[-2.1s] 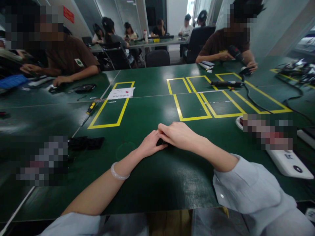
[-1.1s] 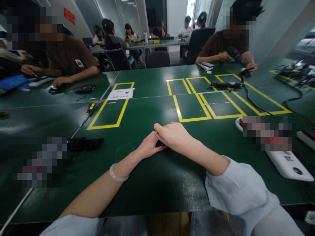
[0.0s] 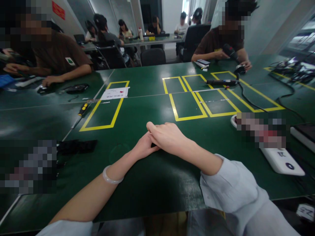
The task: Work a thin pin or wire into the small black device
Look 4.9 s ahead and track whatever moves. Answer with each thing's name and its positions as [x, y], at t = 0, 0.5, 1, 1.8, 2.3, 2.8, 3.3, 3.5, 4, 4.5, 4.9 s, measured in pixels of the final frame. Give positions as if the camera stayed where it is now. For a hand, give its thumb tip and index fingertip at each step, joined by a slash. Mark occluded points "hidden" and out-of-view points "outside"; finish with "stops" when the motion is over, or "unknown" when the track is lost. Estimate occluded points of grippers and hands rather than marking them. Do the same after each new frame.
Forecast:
right hand: [151, 134]/[151, 131] [152, 134]/[151, 132] [151, 133]/[152, 129] [154, 133]/[152, 131] [152, 135]/[151, 132] [151, 134]/[151, 130] [150, 134]/[152, 130] [151, 133]/[152, 130] [152, 133]/[153, 130] [154, 134]/[154, 132] [157, 134]/[161, 133]

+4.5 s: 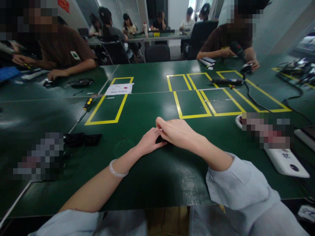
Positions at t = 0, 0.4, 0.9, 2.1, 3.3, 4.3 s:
small black device: [161, 140] [164, 139] [163, 138] [167, 136] [168, 139] [170, 141]
thin metal pin: hidden [165, 138] [165, 138] [170, 134] [172, 132] [177, 132]
left hand: [167, 142]/[166, 133] [169, 143]/[166, 135] [160, 143]/[165, 138] [168, 141]/[167, 133] [165, 140]/[170, 134] [171, 145]/[168, 138]
right hand: [161, 130]/[160, 127] [164, 130]/[167, 129] [165, 132]/[168, 129] [172, 130]/[174, 129] [174, 130]/[174, 129] [175, 123]/[175, 122]

